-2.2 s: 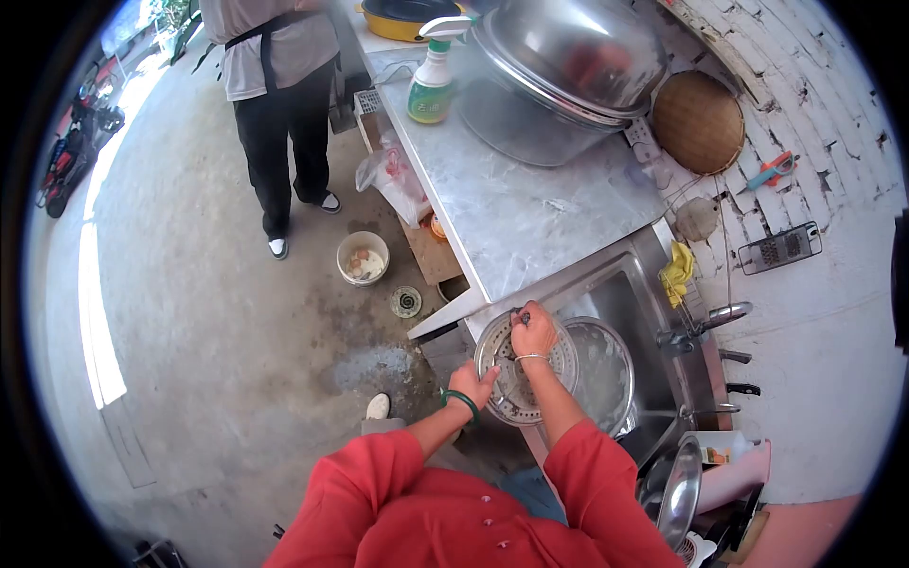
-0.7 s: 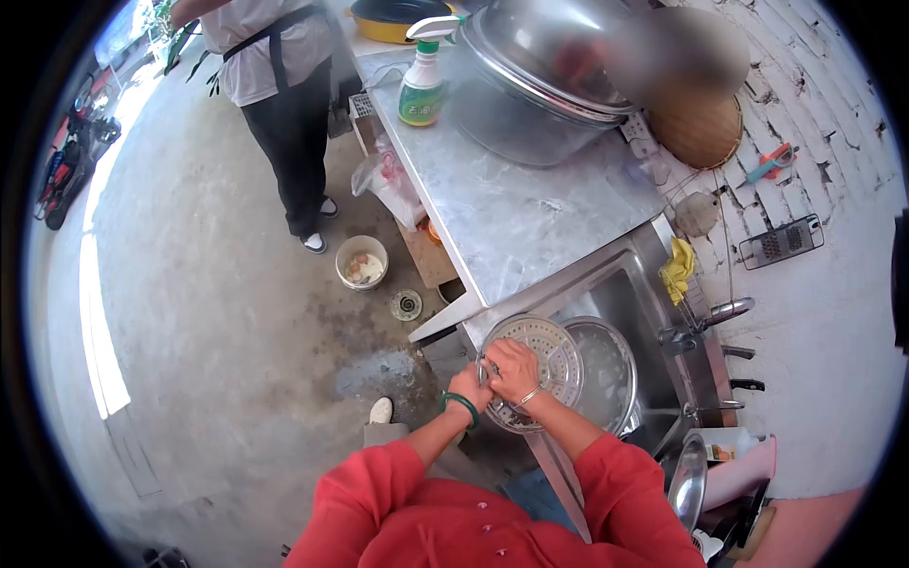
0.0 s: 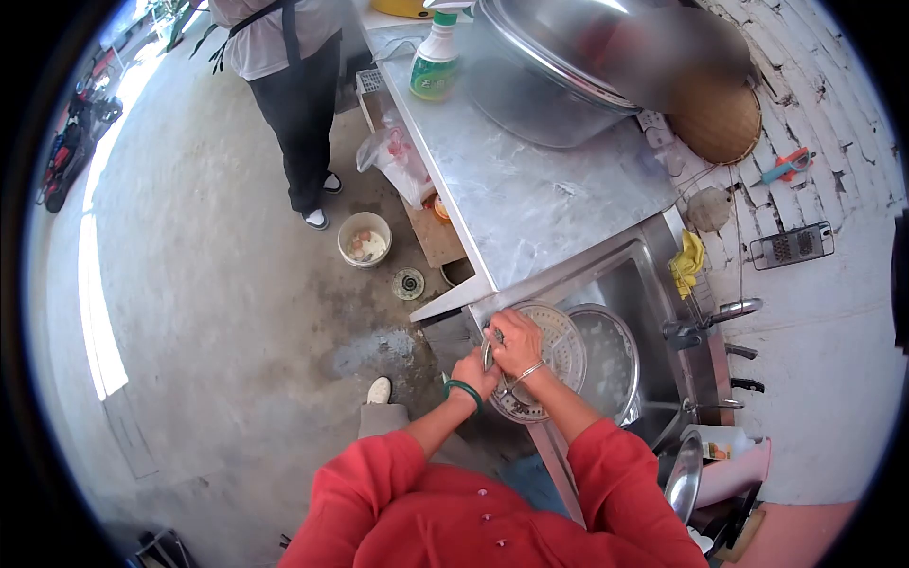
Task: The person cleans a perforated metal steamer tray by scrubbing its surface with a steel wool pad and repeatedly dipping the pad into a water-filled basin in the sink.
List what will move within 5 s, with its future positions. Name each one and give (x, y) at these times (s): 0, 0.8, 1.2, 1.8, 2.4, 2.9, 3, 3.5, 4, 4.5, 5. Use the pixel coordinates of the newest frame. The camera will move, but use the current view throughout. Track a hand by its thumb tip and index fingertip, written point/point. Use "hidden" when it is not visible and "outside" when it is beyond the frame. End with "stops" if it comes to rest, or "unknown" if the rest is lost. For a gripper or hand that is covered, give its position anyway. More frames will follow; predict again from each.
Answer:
steel wool pad: (496, 337) (552, 314) (527, 313) (546, 310) (507, 339) (529, 322) (537, 318) (524, 323) (493, 366) (514, 339) (505, 342)
right hand: (491, 332)/(496, 327) (545, 312)/(545, 306) (527, 314)/(527, 306) (543, 311)/(541, 304) (506, 337)/(504, 330) (520, 323)/(520, 319) (531, 319)/(532, 315) (517, 324)/(517, 319) (498, 364)/(492, 356) (522, 341)/(515, 331) (512, 348)/(508, 336)

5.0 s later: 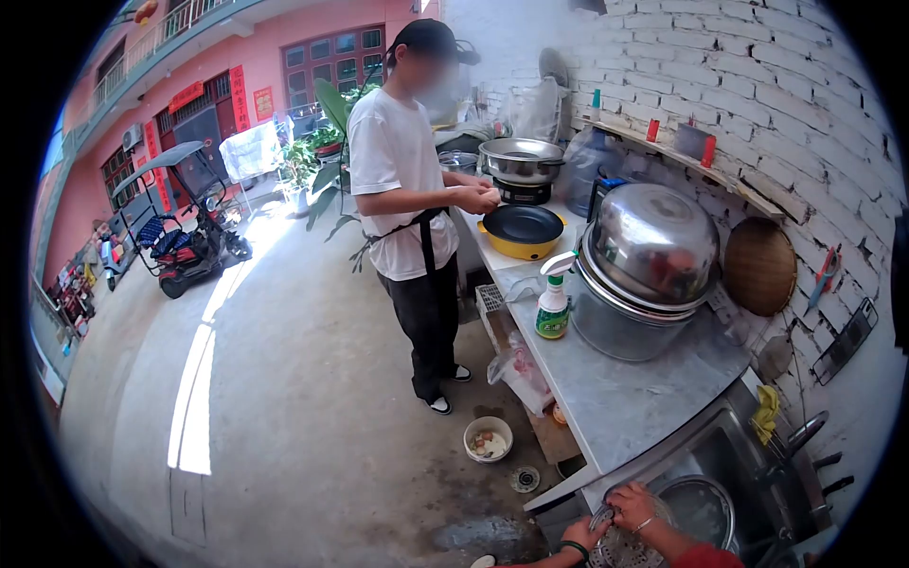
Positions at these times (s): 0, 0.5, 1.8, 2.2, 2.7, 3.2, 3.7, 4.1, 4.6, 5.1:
steel wool pad: (608, 511) (682, 502) (631, 520) (647, 509) (629, 510) stops
right hand: (614, 515)/(611, 506) (683, 510)/(682, 506) (629, 519)/(635, 513) (641, 506)/(645, 502) (627, 508)/(630, 505) stops

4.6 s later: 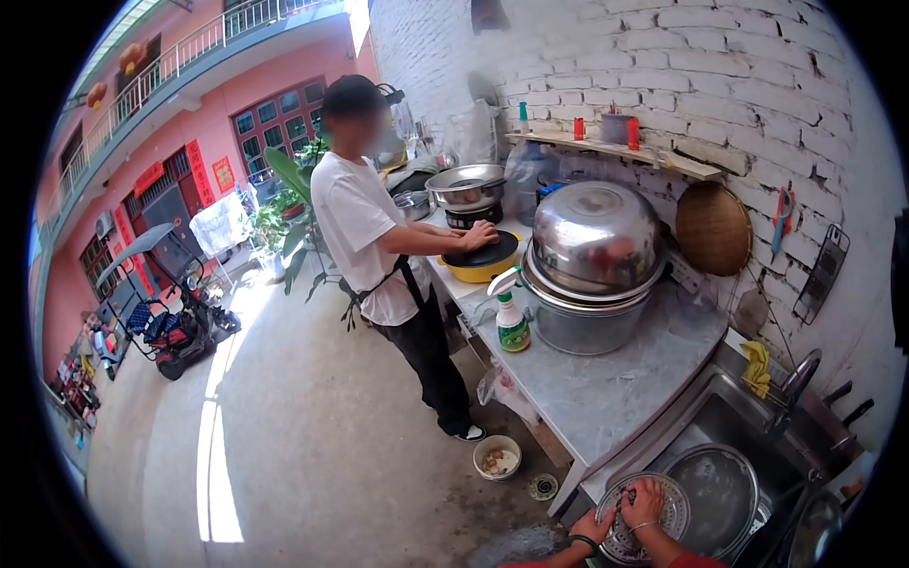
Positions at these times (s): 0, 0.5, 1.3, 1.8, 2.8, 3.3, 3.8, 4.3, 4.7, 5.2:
steel wool pad: (629, 496) (630, 496) (630, 496) (624, 509) (622, 504) (624, 504) (607, 494) (615, 504) (611, 492) (629, 478)
right hand: (627, 495)/(632, 491) (627, 494)/(632, 490) (625, 495)/(629, 491) (622, 508)/(625, 504) (615, 503)/(618, 500) (618, 502)/(621, 500) (604, 493)/(607, 489) (610, 503)/(614, 500) (615, 483)/(618, 479) (626, 476)/(628, 473)

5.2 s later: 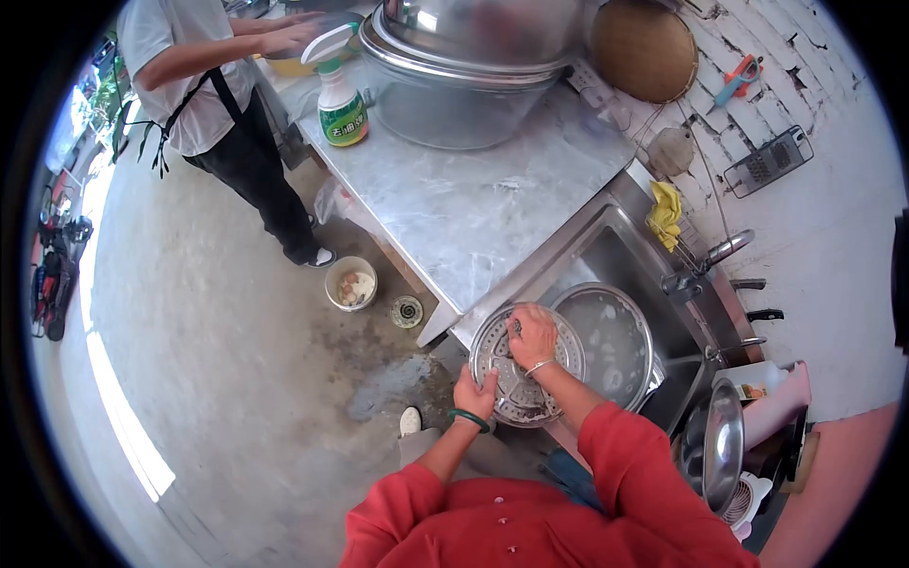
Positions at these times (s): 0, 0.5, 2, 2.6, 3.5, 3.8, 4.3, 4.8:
steel wool pad: (516, 327) (520, 337) (503, 327) (480, 355) (488, 344) (511, 330) (513, 318) (495, 346)
right hand: (510, 323)/(513, 320) (527, 328)/(531, 323) (502, 322)/(505, 317) (478, 349)/(481, 345) (485, 339)/(488, 333) (508, 325)/(509, 320) (511, 314)/(514, 310) (499, 333)/(500, 328)

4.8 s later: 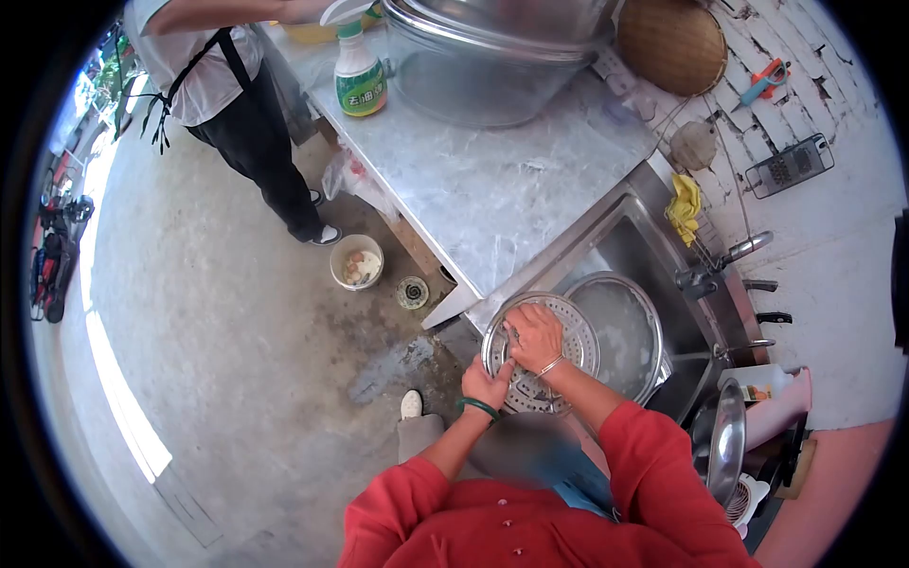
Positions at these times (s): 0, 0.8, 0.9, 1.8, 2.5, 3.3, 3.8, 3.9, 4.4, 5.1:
perforated metal steamer tray: (540, 354) (530, 365) (530, 364) (533, 367) (532, 368) (536, 380) stops
steel wool pad: (511, 334) (553, 305) (550, 309) (544, 305) (530, 307) (580, 320) (540, 322) (535, 323) (525, 322) (589, 349)
left hand: (512, 362)/(495, 361) (500, 358)/(487, 350) (499, 355)/(489, 347) (504, 349)/(491, 345) (505, 350)/(492, 345) (497, 377)/(489, 376) (499, 368)/(491, 362) stops
right hand: (516, 320)/(517, 314) (550, 297)/(557, 294) (542, 305)/(548, 300) (534, 306)/(537, 302) (524, 309)/(526, 304) (568, 320)/(576, 317) (531, 321)/(534, 317) (528, 322)/(532, 319) (522, 318)/(525, 318) (582, 348)/(583, 345)

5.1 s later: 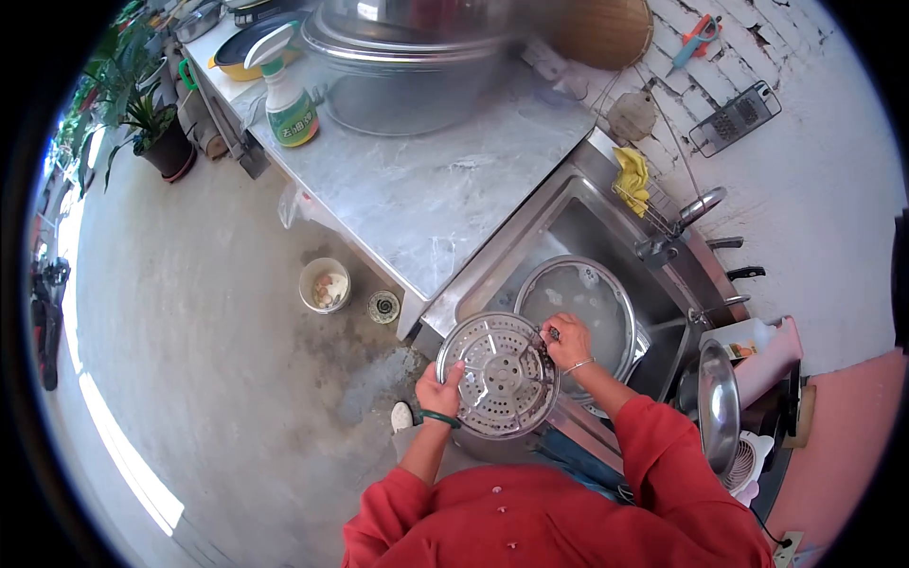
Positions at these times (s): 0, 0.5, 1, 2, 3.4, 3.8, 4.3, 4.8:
perforated metal steamer tray: (497, 375) (481, 350) (483, 356) (481, 353) (481, 355) (485, 352) (491, 346) (485, 345)
steel wool pad: (552, 334) (565, 350) (549, 330) (499, 301) (464, 302) (558, 341) (569, 354) (478, 327)
left hand: (460, 364)/(456, 366) (436, 350)/(433, 345) (443, 364)/(438, 359) (509, 368)/(495, 327) (509, 371)/(493, 334) (511, 371)/(502, 327) (498, 358)/(498, 324) (444, 355)/(430, 351)
right hand: (545, 334)/(546, 331) (548, 346)/(551, 344) (541, 328)/(546, 326) (493, 294)/(494, 289) (464, 302)/(460, 296) (551, 339)/(552, 338) (549, 353)/(551, 349) (472, 325)/(475, 320)

